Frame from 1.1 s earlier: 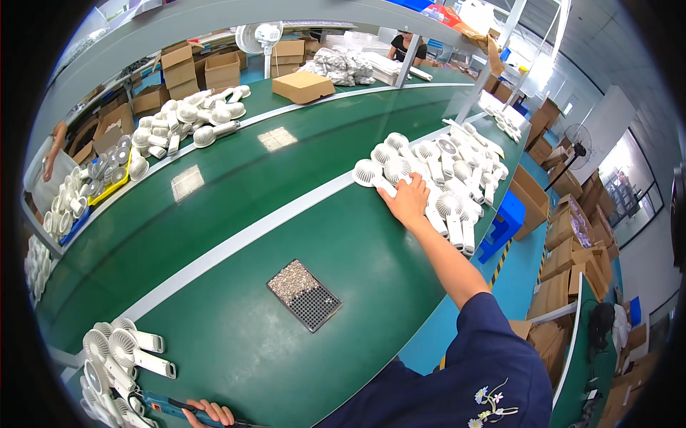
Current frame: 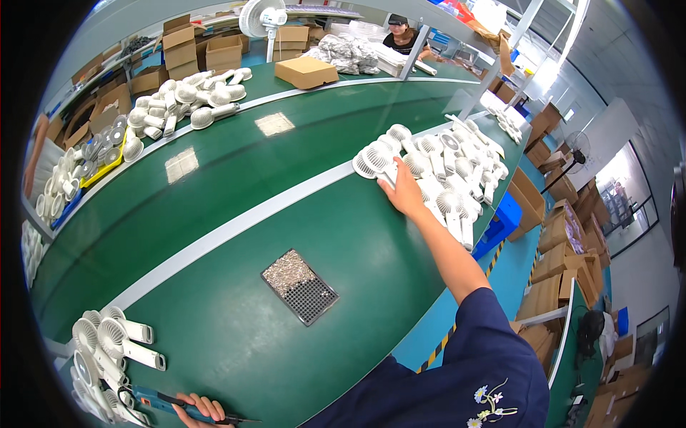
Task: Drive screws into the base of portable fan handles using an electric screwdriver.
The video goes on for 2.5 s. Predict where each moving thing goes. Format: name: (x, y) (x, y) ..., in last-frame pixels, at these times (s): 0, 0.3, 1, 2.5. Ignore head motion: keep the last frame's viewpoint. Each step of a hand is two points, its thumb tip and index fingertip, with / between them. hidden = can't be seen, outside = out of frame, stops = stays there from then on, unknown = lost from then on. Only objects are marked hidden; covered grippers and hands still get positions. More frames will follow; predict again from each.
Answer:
teal electric screwdriver: (171, 404) (170, 404) (177, 413) (372, 294)
white portable fan: (384, 165) (395, 165) (390, 162) (421, 162)
left hand: (172, 401)/(190, 402) (172, 401)/(190, 402) (174, 406)/(191, 407) (166, 349)/(146, 316)
right hand: (388, 177)/(399, 158) (394, 179)/(409, 160) (388, 176)/(406, 158) (363, 312)/(337, 291)

